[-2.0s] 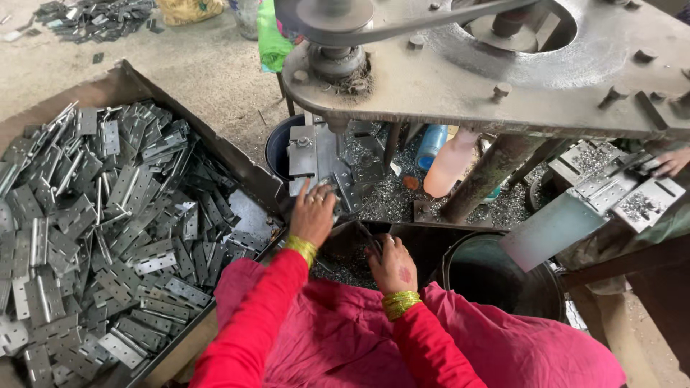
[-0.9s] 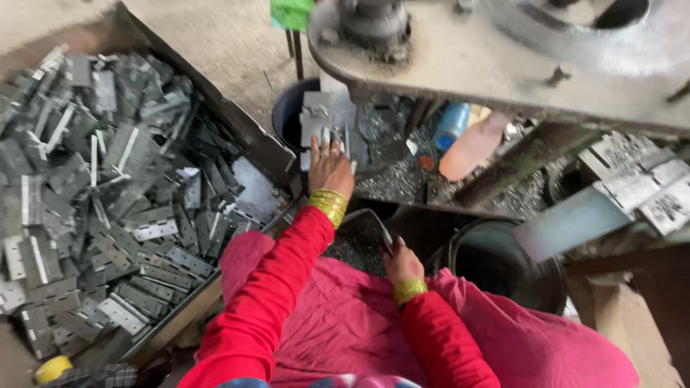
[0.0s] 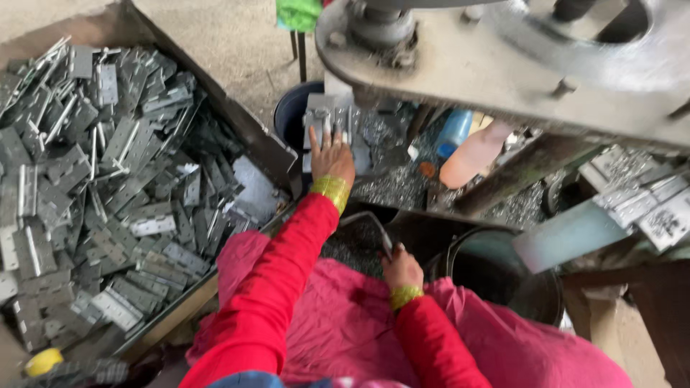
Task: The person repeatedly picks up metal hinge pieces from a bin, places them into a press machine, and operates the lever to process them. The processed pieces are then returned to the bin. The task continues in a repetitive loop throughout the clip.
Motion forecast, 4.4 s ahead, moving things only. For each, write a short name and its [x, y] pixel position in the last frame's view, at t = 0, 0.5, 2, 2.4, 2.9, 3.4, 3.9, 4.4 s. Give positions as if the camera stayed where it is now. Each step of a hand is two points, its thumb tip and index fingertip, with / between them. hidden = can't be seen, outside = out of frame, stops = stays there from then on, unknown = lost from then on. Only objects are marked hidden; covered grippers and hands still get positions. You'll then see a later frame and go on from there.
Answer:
steel hinge: hidden hidden [349, 162] [347, 150] [353, 151] [334, 152] [293, 146] [346, 153]
left hand: [347, 151]/[342, 134] [353, 148]/[349, 134] [330, 146]/[325, 129] [357, 174]/[356, 151] [369, 170]/[375, 155] [326, 153]/[330, 133] [284, 178]/[299, 158] [364, 179]/[353, 161]
right hand: [381, 253]/[394, 251] [380, 251]/[394, 250] [390, 239]/[400, 228] [386, 237]/[398, 224] [387, 239]/[396, 225] [385, 240]/[396, 226] [384, 242]/[393, 229] [378, 243]/[398, 224]

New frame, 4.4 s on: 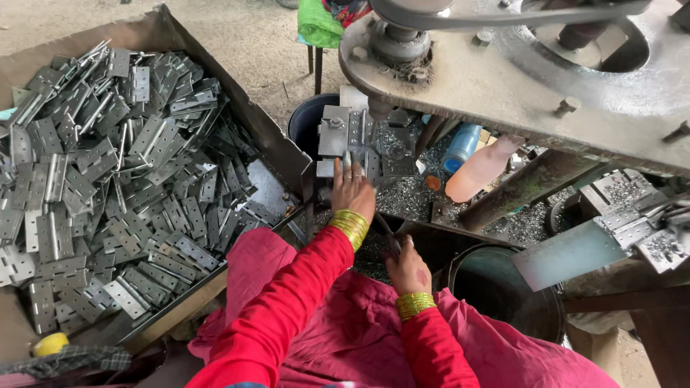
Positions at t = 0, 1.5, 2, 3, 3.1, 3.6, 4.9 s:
steel hinge: [358, 163] [356, 137] [360, 124] hidden hidden hidden hidden
steel hinge: hidden hidden hidden [372, 164] [368, 141] [361, 169] [358, 135]
left hand: [373, 189]/[364, 172] [358, 163]/[354, 148] [363, 149]/[358, 140] [369, 170]/[366, 156] [374, 152]/[378, 137] [354, 194]/[348, 181] [358, 156]/[353, 145]
right hand: [384, 252]/[404, 234] [385, 266]/[402, 257] [387, 258]/[403, 251] [390, 237]/[405, 223] [390, 238]/[405, 225] [383, 240]/[399, 228] [391, 252]/[409, 249]

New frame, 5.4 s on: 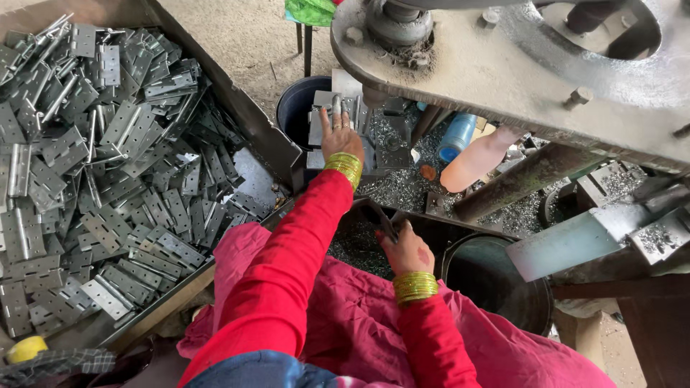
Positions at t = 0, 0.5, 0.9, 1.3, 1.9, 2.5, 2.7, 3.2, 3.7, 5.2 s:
steel hinge: hidden hidden hidden [162, 239] [309, 152] [350, 146] [353, 142] [354, 140] [354, 128] hidden
left hand: [355, 137]/[348, 125] [329, 185]/[328, 176] [171, 243]/[146, 223] [174, 240]/[152, 230] [299, 172]/[309, 160] [351, 172]/[348, 172] [354, 167]/[349, 168] [357, 168]/[348, 169] [362, 152]/[352, 138] [354, 174]/[352, 155]

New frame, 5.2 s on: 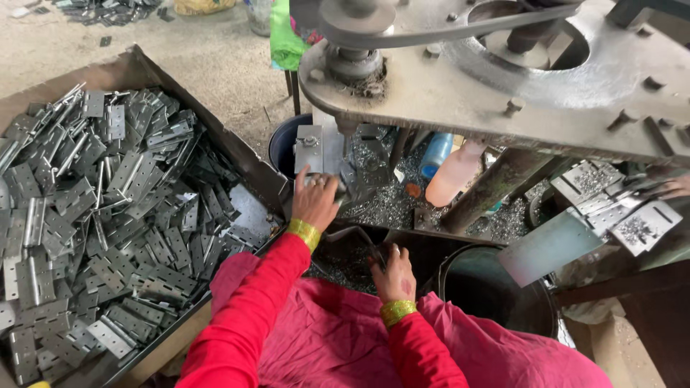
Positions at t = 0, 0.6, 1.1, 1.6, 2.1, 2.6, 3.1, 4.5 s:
steel hinge: [341, 185] [340, 182] [334, 170] [335, 171] [333, 161] [333, 152] [333, 144] [320, 135]
left hand: [340, 198]/[337, 181] [350, 203]/[336, 202] [343, 188]/[332, 185] [345, 189]/[335, 184] [342, 177]/[334, 171] [336, 171]/[331, 160] [342, 156]/[335, 143] [193, 275]/[187, 264]
right hand: [371, 258]/[387, 244] [369, 261]/[387, 247] [367, 252]/[384, 238] [377, 258]/[391, 256] [378, 261]/[387, 258] [378, 271]/[388, 267] [375, 271]/[387, 268] [379, 265]/[394, 264]

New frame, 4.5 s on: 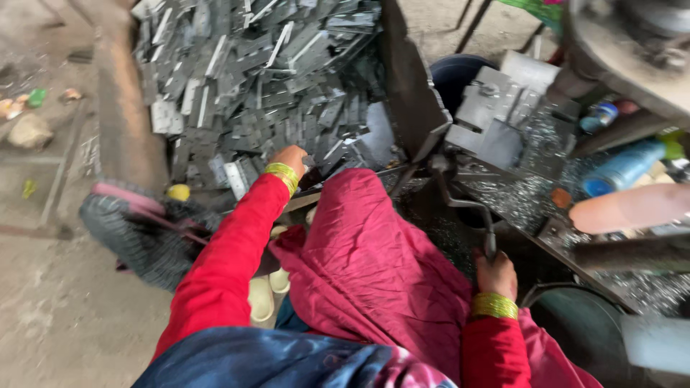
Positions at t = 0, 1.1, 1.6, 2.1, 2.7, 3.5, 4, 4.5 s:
bent metal lever handle: [484, 212] [478, 222] [480, 222] [480, 224] [483, 215] [480, 219] stops
steel hinge: [305, 162] [494, 132] [504, 118] [510, 109] [516, 96] hidden hidden hidden
steel hinge: hidden hidden hidden hidden hidden [506, 145] [503, 134] [512, 122]
left hand: [312, 166]/[311, 153] [498, 159]/[490, 140] [502, 154]/[498, 133] [488, 148]/[488, 136] [502, 133]/[502, 119] [495, 164]/[491, 135] [499, 158]/[484, 147] [505, 149]/[496, 125]

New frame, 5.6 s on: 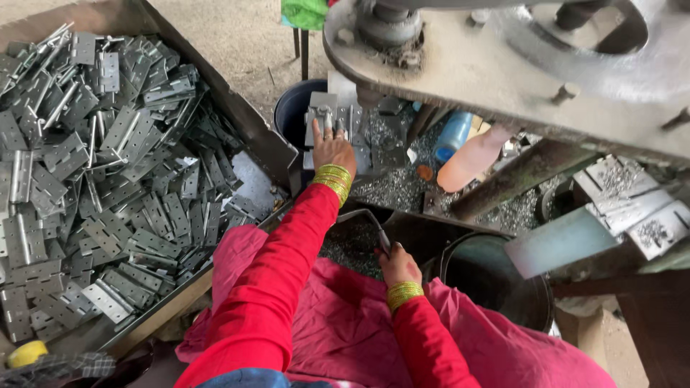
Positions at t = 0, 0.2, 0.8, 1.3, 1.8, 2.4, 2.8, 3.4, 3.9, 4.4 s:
bent metal lever handle: [373, 218] [373, 209] [380, 198] [339, 194] [339, 194] [363, 183] [359, 187] [361, 199] [351, 188] [372, 194]
steel hinge: hidden hidden hidden hidden hidden [146, 220] [155, 223] [198, 203] [366, 202] [350, 162]
left hand: [346, 151]/[341, 142] [351, 138]/[345, 130] [337, 192]/[338, 178] [209, 253]/[189, 235] [209, 258]/[190, 242] [173, 222]/[153, 202] [180, 227]/[161, 215] [212, 204]/[192, 193] [362, 215]/[363, 200] [344, 162]/[336, 153]
right hand: [379, 250]/[391, 249] [382, 241]/[395, 239] [389, 228]/[405, 225] outside unknown

